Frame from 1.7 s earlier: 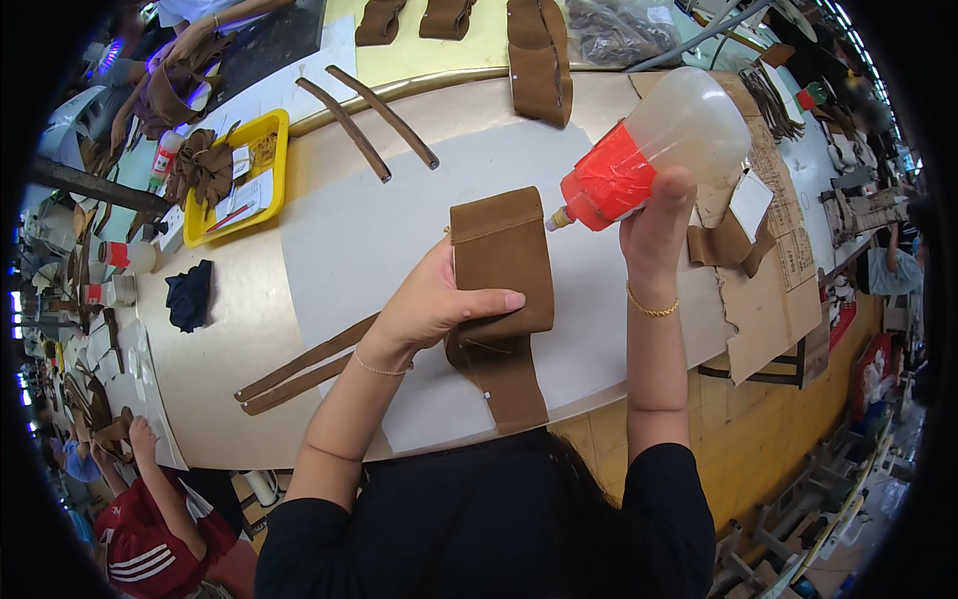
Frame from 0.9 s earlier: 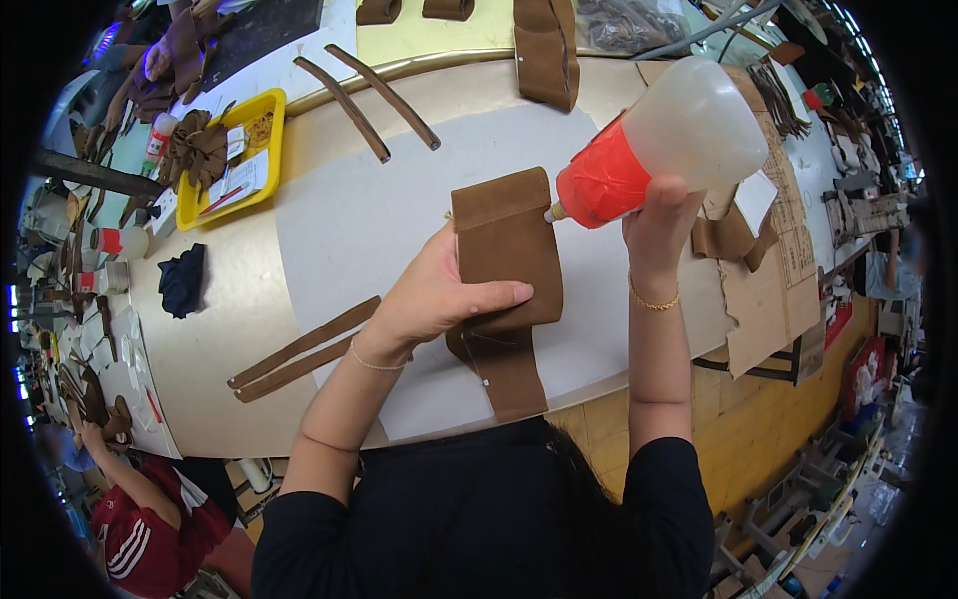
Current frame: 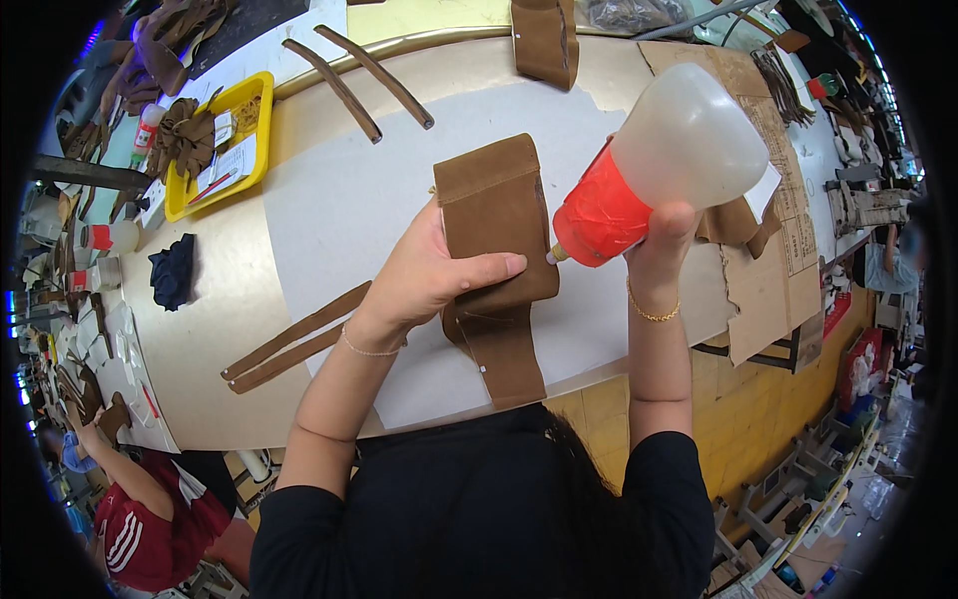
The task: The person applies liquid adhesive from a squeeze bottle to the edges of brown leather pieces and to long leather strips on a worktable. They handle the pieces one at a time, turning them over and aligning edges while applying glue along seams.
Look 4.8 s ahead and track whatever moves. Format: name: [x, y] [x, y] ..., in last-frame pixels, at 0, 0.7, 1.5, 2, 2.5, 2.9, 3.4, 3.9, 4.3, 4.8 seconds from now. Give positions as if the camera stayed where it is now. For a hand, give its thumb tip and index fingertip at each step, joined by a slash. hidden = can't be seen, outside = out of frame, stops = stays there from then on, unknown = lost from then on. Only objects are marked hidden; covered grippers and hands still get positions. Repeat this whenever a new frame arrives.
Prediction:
squeeze glue bottle with red tape: [662, 165] [688, 161] [648, 150] [686, 215] [682, 152] [663, 149] [650, 195] [646, 182] [626, 237] [638, 251]
wide brown leather piece: [495, 247] [498, 248] [507, 262] [513, 283] [513, 268] [509, 267] [515, 272] [513, 268] [513, 264] [515, 256]
left hand: [528, 263]/[517, 187] [516, 254]/[507, 205] [533, 304]/[537, 233] [517, 274]/[524, 229] [535, 290]/[527, 223] [526, 280]/[519, 223] [534, 283]/[530, 219] [531, 283]/[533, 216] [524, 264]/[516, 200] [468, 218]/[495, 203]
right hand: [675, 216]/[646, 121] [742, 176]/[659, 127] [673, 164]/[619, 153] [755, 237]/[645, 174] [720, 167]/[664, 126] [687, 165]/[637, 143] [674, 229]/[621, 174] [671, 202]/[619, 155] [575, 340]/[601, 191] [693, 210]/[606, 243]

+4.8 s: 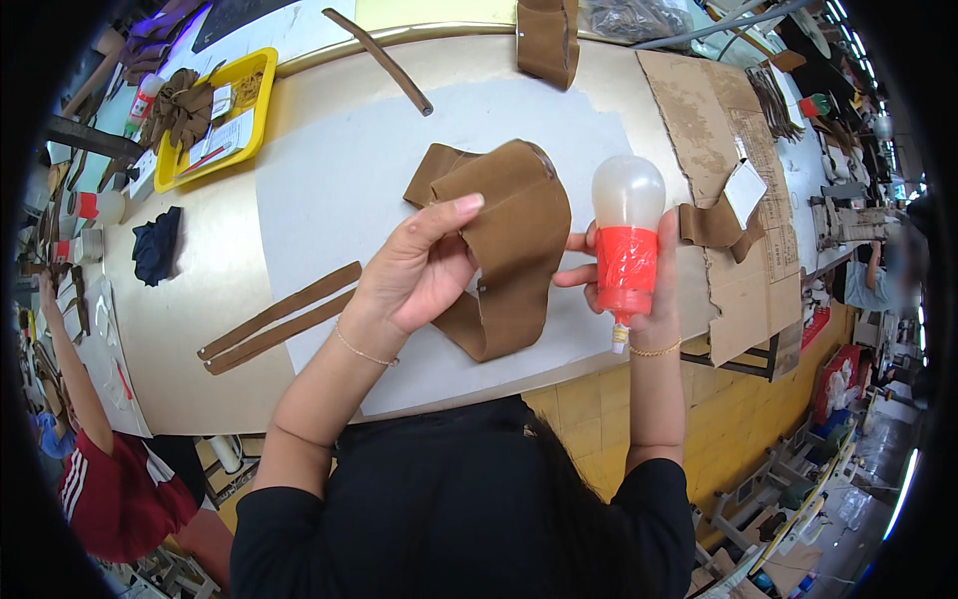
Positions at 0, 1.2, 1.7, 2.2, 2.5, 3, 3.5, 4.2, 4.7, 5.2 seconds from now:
squeeze glue bottle with red tape: [627, 243] [697, 149] [703, 147] [695, 247] [727, 254] [800, 217] [794, 130] [775, 243] [760, 306] [749, 253]
wide brown leather piece: [509, 237] [511, 274] [503, 266] [496, 258] [492, 271] [541, 273] [548, 291] [542, 278] [541, 275] [531, 258]
left hand: [466, 195]/[492, 185] [533, 323]/[492, 187] unknown
right hand: [682, 207]/[596, 232] [732, 188]/[669, 134] [740, 188]/[705, 101] [752, 309]/[656, 197] [796, 287]/[695, 211] [862, 281]/[778, 144] [888, 198]/[835, 79] [862, 360]/[751, 155] [828, 443]/[739, 222] [803, 285]/[718, 220]

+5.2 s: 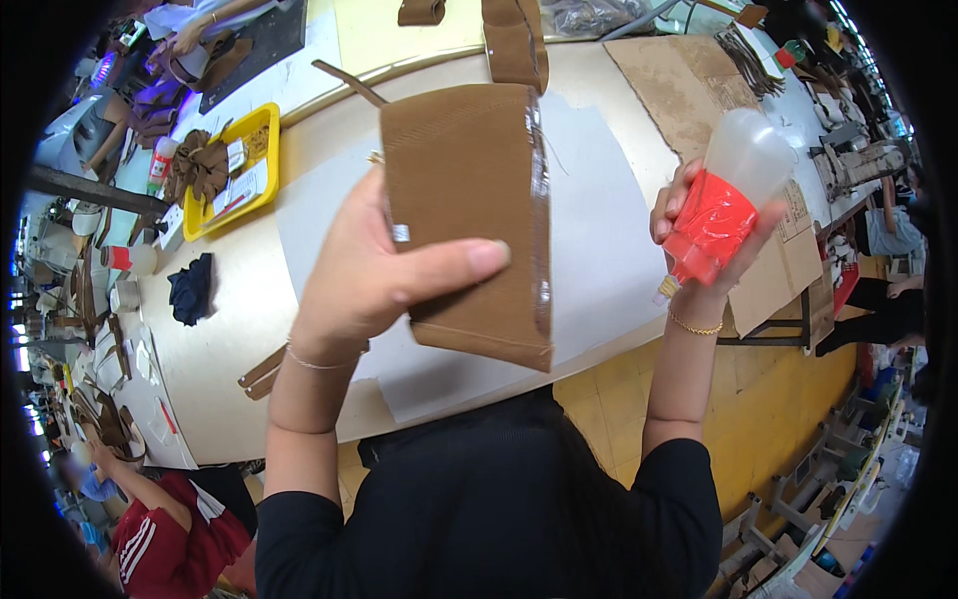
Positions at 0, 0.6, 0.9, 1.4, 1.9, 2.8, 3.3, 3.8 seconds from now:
squeeze glue bottle with red tape: [728, 199] [646, 190] [656, 199] [650, 196] [651, 194] [666, 190] [670, 185] [672, 182]
wide brown leather piece: [470, 217] outside outside [468, 31] [463, 38] stops
long brown leather strip: [262, 386] [262, 386] [262, 386] [262, 386] [262, 386] [262, 386] [262, 386] [235, 398]
long brown leather strip: [262, 386] [262, 386] [262, 386] [262, 386] [262, 386] [262, 386] [262, 386] [228, 402]
right hand: [792, 218]/[689, 175] [692, 192]/[643, 187] [689, 192]/[638, 190] [686, 190]/[632, 190] [686, 189]/[635, 188] [699, 183]/[651, 176] [701, 179]/[658, 168] [701, 178]/[658, 166]

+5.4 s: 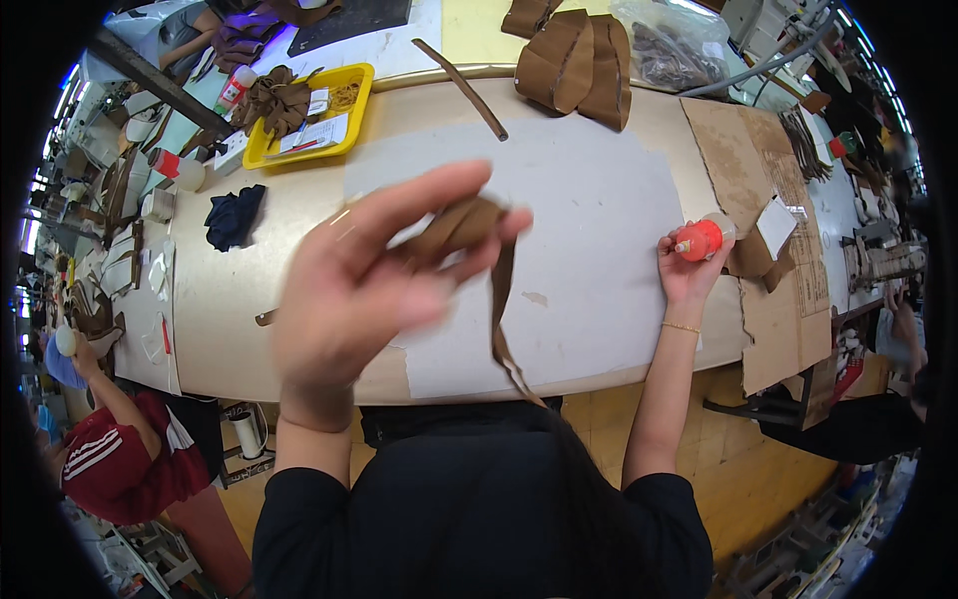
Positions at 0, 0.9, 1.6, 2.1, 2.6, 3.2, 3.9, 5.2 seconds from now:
squeeze glue bottle with red tape: [704, 238] [702, 243] [652, 187] [587, 120] [462, 77] [457, 77] [473, 82] [509, 122]
long brown leather strip: [503, 292] [541, 248] [510, 206] stops
long brown leather strip: [500, 292] [519, 257] [492, 233] stops
left hand: [438, 262]/[468, 169] [478, 151]/[469, 145] [489, 190]/[492, 161] [472, 178]/[469, 149] [467, 174]/[464, 150] [466, 173]/[465, 149] [461, 170]/[463, 152] [457, 165]/[463, 150]
right hand: [736, 241]/[697, 222] [734, 244]/[693, 227] [694, 181]/[638, 174] [612, 112]/[579, 112] [439, 95]/[460, 81] [437, 100]/[457, 85] [449, 98]/[471, 88] [485, 141]/[502, 127]

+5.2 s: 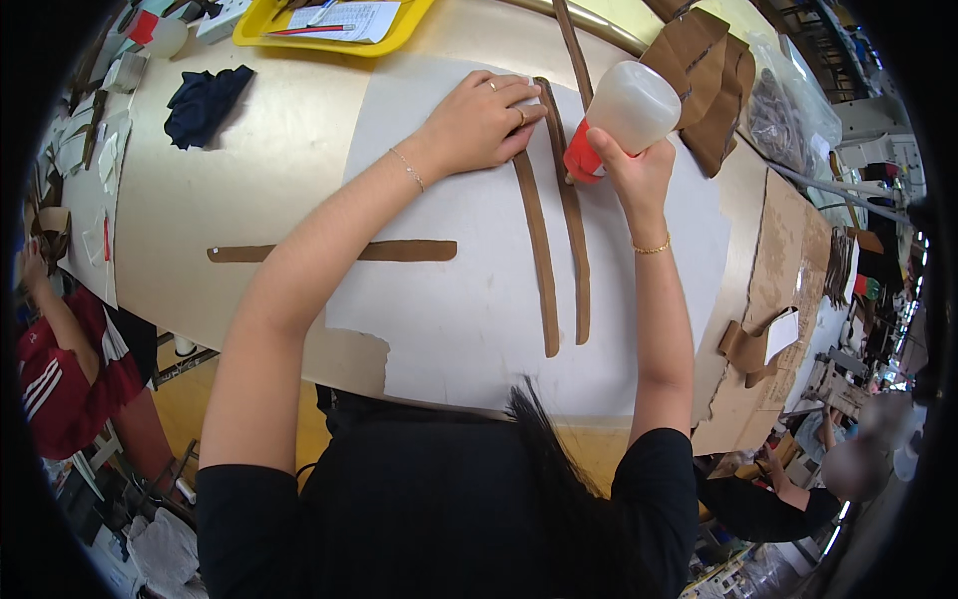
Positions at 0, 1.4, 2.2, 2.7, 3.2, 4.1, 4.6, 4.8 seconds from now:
squeeze glue bottle with red tape: [621, 120] [643, 259] [628, 339] [580, 343] [702, 366] [643, 347] [708, 349] [712, 334]
left hand: [525, 127]/[540, 113] [522, 117]/[539, 100] [503, 115]/[531, 99] [504, 107]/[526, 91] [509, 110]/[528, 93] [522, 120]/[543, 104] [509, 107]/[529, 84] [506, 105]/[526, 83]
right hand: [584, 129]/[604, 114] [602, 276]/[622, 252] [584, 351]/[617, 317] [551, 366]/[602, 338] [726, 396]/[697, 334] [591, 347]/[611, 334] [732, 369]/[693, 319] [734, 354]/[699, 307]

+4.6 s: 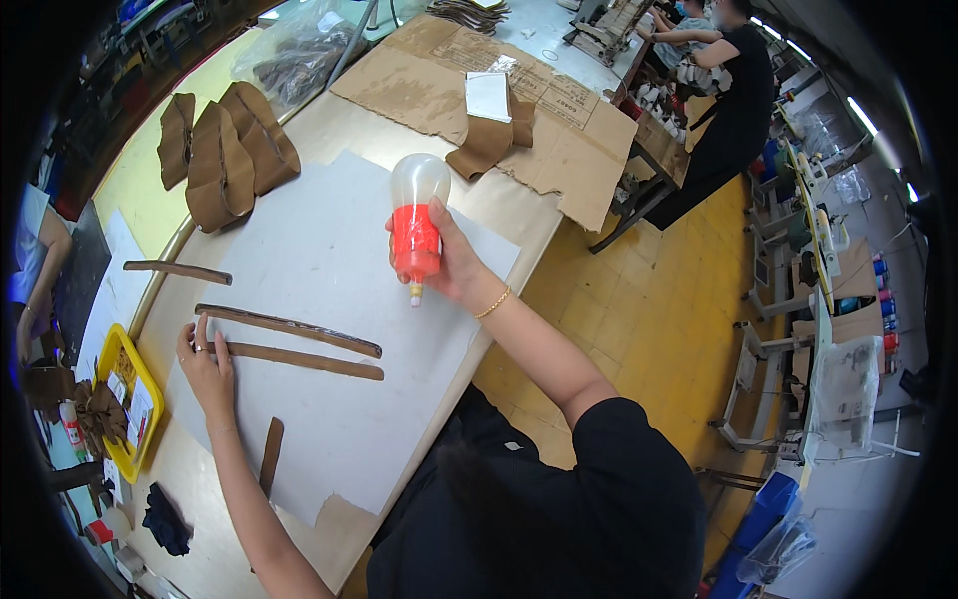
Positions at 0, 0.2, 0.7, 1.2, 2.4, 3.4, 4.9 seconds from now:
squeeze glue bottle with red tape: [418, 217] [418, 204] [403, 190] [431, 179] [421, 181] [422, 183] [167, 288]
long brown leather strip: [290, 326] [290, 326] [290, 326] [290, 326] [283, 324] [188, 302] [139, 316]
left hand: [215, 336]/[203, 315] [213, 337]/[201, 317] [195, 338]/[179, 326] [211, 325]/[192, 318] [222, 313]/[203, 305] [140, 285]/[115, 270] [244, 367]/[221, 349]
right hand: [439, 193]/[390, 228] [442, 180]/[392, 213] [426, 165]/[376, 197] [459, 155]/[408, 179] [448, 154]/[401, 185] [447, 156]/[402, 187] [169, 327]/[170, 301]

